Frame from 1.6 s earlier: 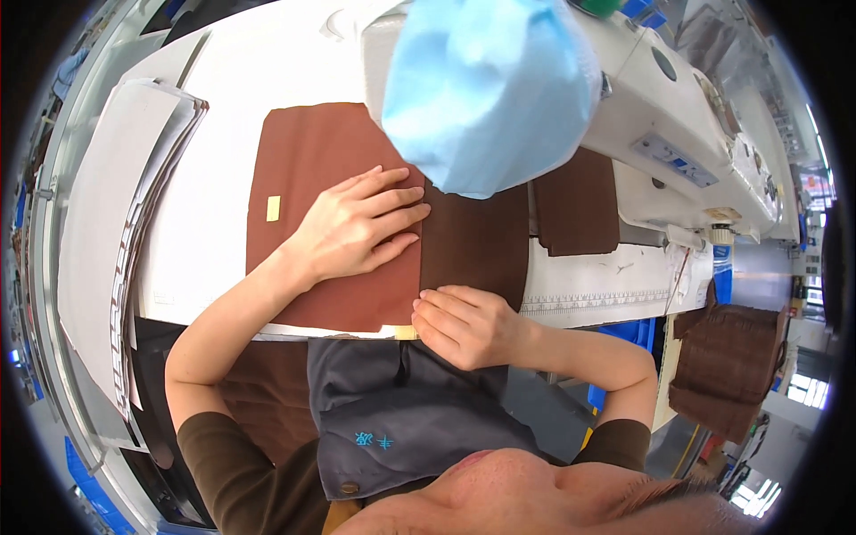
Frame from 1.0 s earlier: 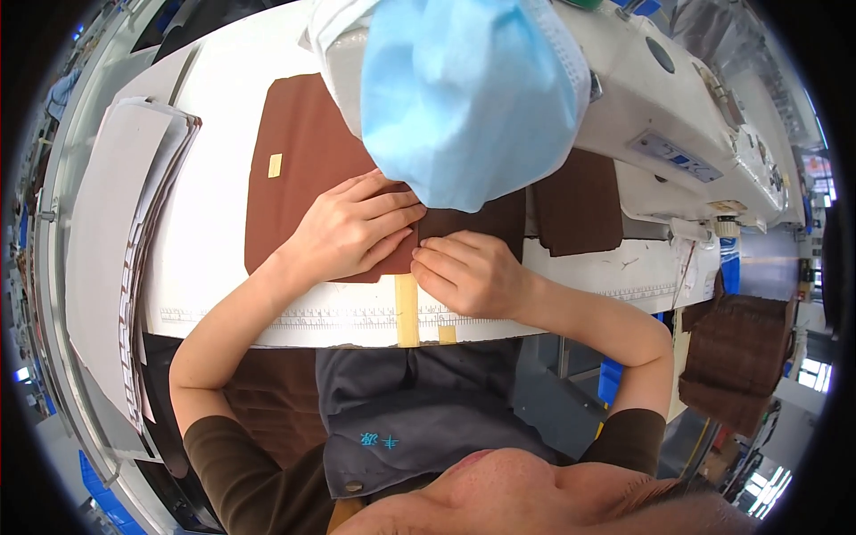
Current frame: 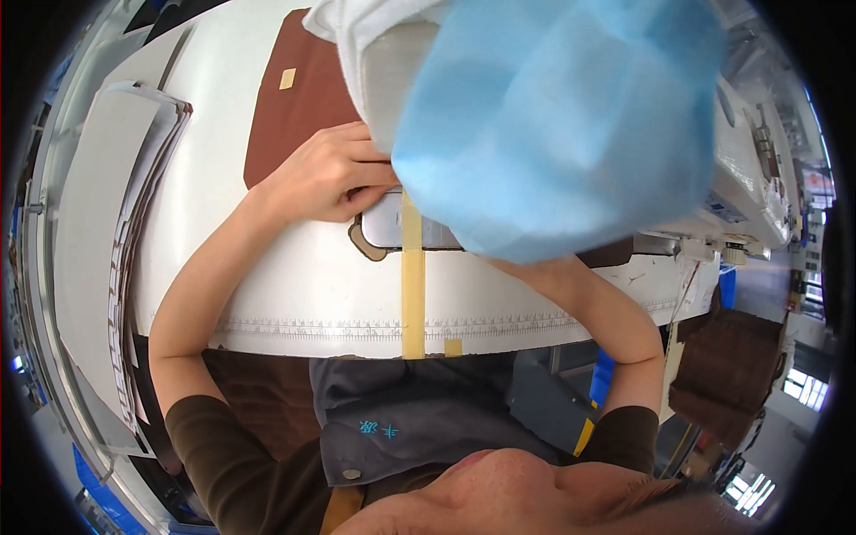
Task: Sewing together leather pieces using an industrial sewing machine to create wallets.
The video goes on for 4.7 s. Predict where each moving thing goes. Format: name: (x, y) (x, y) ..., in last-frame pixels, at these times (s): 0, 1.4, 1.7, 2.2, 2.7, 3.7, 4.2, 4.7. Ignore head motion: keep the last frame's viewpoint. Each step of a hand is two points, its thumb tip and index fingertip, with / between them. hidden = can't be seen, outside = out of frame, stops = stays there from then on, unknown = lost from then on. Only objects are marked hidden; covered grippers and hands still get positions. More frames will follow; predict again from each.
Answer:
reddish-brown leather panel: (310, 96) (253, 295) (224, 315) (236, 288) (216, 300) stops
dark brown leather panel: hidden (266, 224) (222, 319) (232, 320) (204, 358) stops
large grey cardboard sheet: (94, 221) (94, 221) (94, 221) (94, 221) (99, 240) (66, 108) hidden (88, 232)
left hand: (377, 183)/(400, 180) (180, 225)/(182, 215) (249, 360)/(226, 341) (215, 336)/(199, 346) (101, 375)/(103, 370) (104, 238)/(96, 224) (111, 191)/(102, 182) (77, 330)/(78, 291)
right hand: (470, 205)/(460, 195) (279, 338)/(276, 292) (292, 367)/(254, 341) (308, 379)/(287, 364) (192, 358)/(179, 354) unknown

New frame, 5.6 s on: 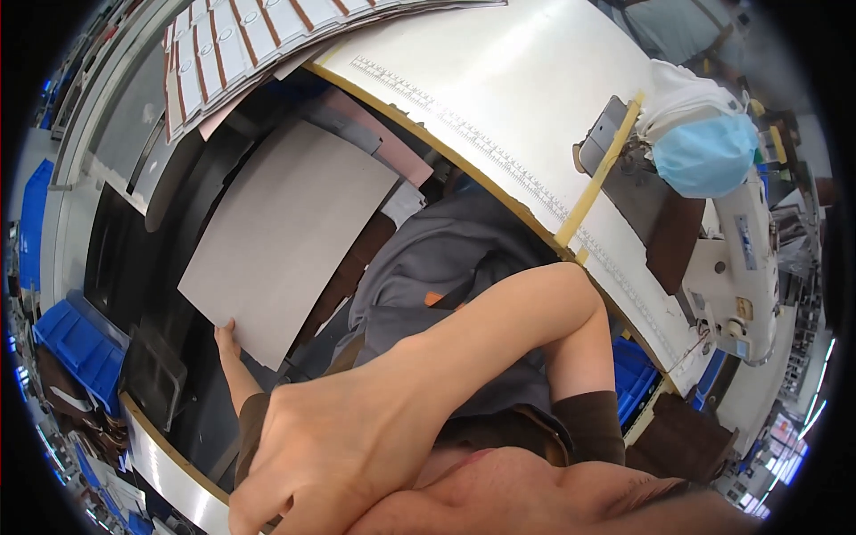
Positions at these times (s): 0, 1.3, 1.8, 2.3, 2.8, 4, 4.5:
large grey cardboard sheet: (285, 241) (365, 192) stops
reddish-brown leather panel: hidden outside outside outside outside (513, 134) (553, 184)
dark brown leather panel: (675, 241) (666, 251) (624, 241) (619, 236) (617, 238) stops
left hand: (232, 320)/(223, 313) outside outside outside outside (582, 145)/(586, 119) (607, 154)/(608, 146)
right hand: (318, 511)/outside (659, 247)/(665, 248) (589, 253)/(596, 247) (595, 244)/(601, 239) (597, 242)/(602, 238) (597, 210)/(614, 181) (600, 202)/(619, 175)

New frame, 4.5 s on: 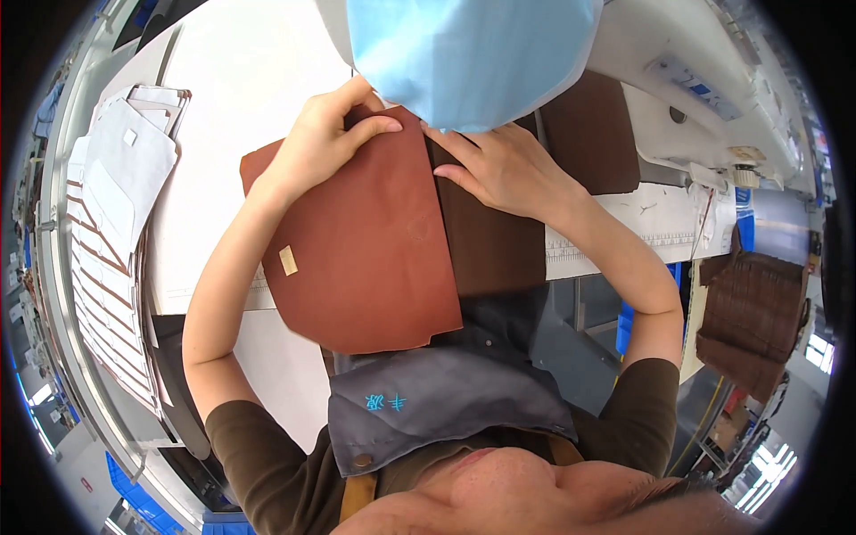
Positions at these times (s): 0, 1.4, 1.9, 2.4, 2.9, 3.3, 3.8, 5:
reddish-brown leather panel: (361, 234) (349, 203) (345, 212) (344, 218) (340, 179) (331, 146) (317, 109) (311, 48)
dark brown leather panel: (492, 221) (490, 206) (497, 283) (479, 256) (483, 178) (480, 156) (504, 135) hidden
left hand: (392, 123)/(385, 111) (415, 290)/(432, 258) (413, 313)/(421, 308) (413, 210)/(423, 183) (411, 181)/(425, 161) (408, 186)/(422, 169) (390, 181)/(412, 169) (372, 108)/(402, 100)
right hand: (442, 175)/(430, 127) (450, 304)/(446, 275) (454, 309)/(450, 308) (452, 318)/(445, 310) (449, 290)/(446, 278) (445, 250)/(441, 241) (440, 196)/(440, 189) (533, 131)/(529, 118)

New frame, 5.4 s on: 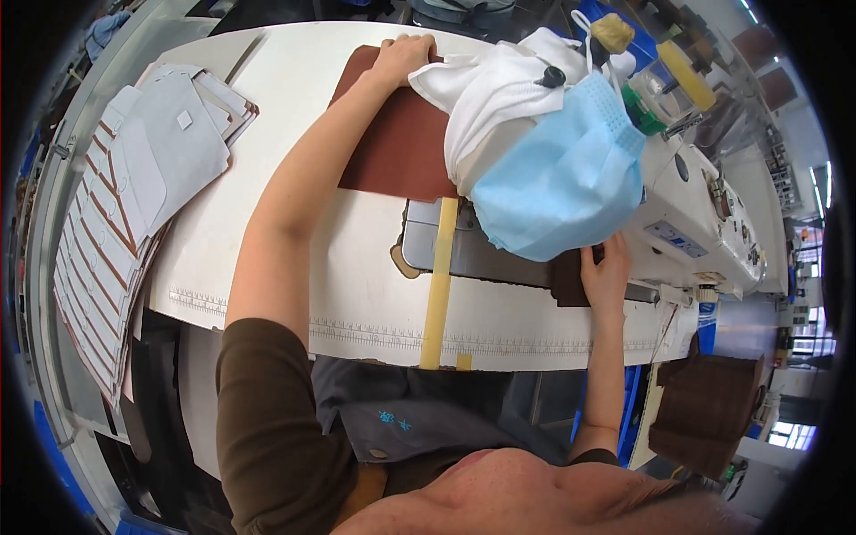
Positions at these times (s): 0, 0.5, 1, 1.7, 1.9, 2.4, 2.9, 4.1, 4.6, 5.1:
reddish-brown leather panel: (395, 134) (277, 290) (249, 369) (261, 452) stops
dark brown leather panel: hidden (270, 358) (195, 464) (236, 523) (236, 523) hidden hidden hidden hidden hidden
reddish-brown leather panel: (171, 144) (171, 144) (171, 144) (171, 144) (171, 144) (175, 139) (186, 135) (181, 133) (194, 128) (368, 190)
dark brown leather panel: (572, 274) (572, 274) (572, 274) (572, 274) (585, 266) (502, 319) (501, 314) (506, 310) (497, 306) (495, 316)
white-backed leather panel with flap: hidden hidden hidden hidden hidden hidden hidden hidden (214, 154) (349, 153)
left hand: (439, 67)/(432, 50) (247, 207)/(243, 200) (228, 423)/(218, 413) (193, 459)/(182, 467) (90, 302)/(86, 292) (140, 165)/(130, 176) (141, 156)/(130, 172) (130, 134)/(132, 137) (139, 120)/(144, 121) (338, 239)/(345, 228)
right hand: (583, 236)/(591, 225) (364, 315)/(373, 272) (312, 436)/(277, 407) (600, 242)/(604, 237) (594, 258)/(600, 256) (488, 317)/(486, 292) (476, 312)/(475, 271) (463, 286)/(467, 248) (467, 280)/(470, 244) (409, 268)/(404, 257)

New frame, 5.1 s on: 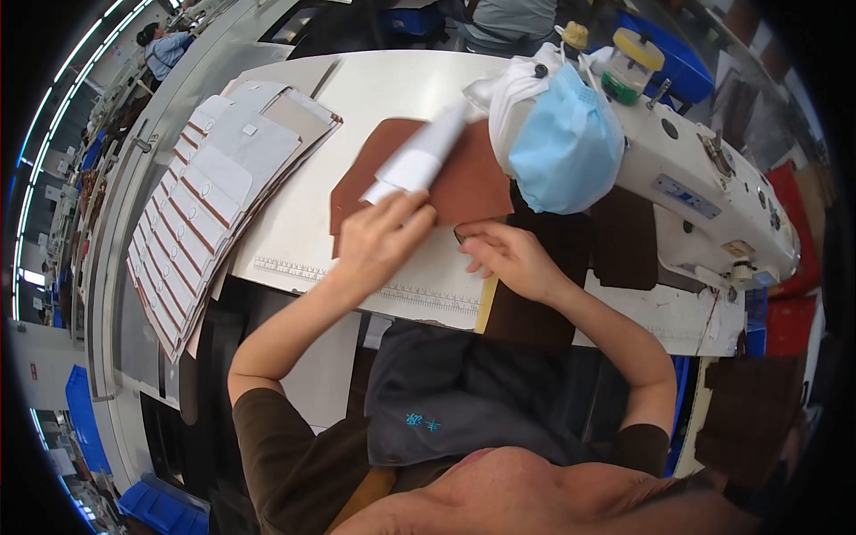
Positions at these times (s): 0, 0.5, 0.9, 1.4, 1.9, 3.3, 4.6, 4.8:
reddish-brown leather panel: (435, 181) (438, 207) (403, 253) (397, 274) (436, 277) (438, 275) (436, 259) (438, 261)
white-backed leather panel with flap: (419, 158) (424, 165) (271, 136) (272, 144) stops
left hand: (410, 217)/(416, 206) (397, 186)/(399, 190) (227, 114)/(197, 106) (461, 204)/(467, 206) (486, 204)/(501, 204) (476, 196)/(504, 201) (463, 348)/(476, 341) (465, 348)/(478, 341)
right hand: (467, 242)/(464, 239) (446, 210)/(440, 234) (445, 219)/(430, 244) (520, 252)/(527, 222) (522, 253)/(522, 216) (518, 250)/(523, 216) (496, 355)/(497, 352) unknown

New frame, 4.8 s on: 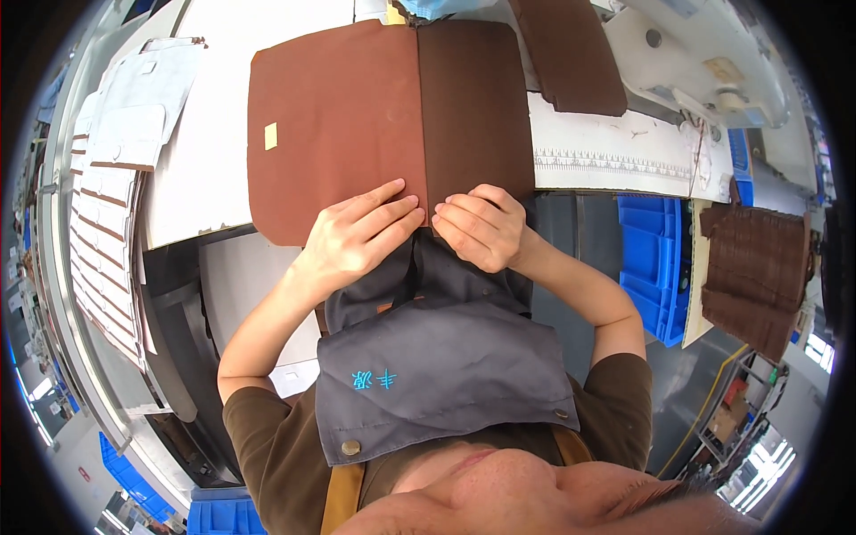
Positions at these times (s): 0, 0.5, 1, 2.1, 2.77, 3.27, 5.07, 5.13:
reddish-brown leather panel: (340, 131) (338, 123) (332, 109) (325, 28) (306, 1) outside (273, 358) (272, 347)
dark brown leather panel: (476, 120) (481, 105) (470, 85) (468, 45) hidden hidden (281, 393) (277, 381)
left hand: (401, 224)/(413, 210) (407, 196)/(414, 187) (408, 90)/(421, 66) (380, 105)/(399, 93) (368, 56)/(389, 48) (366, 36)/(395, 33) (278, 406)/(278, 406) (279, 389)/(279, 393)

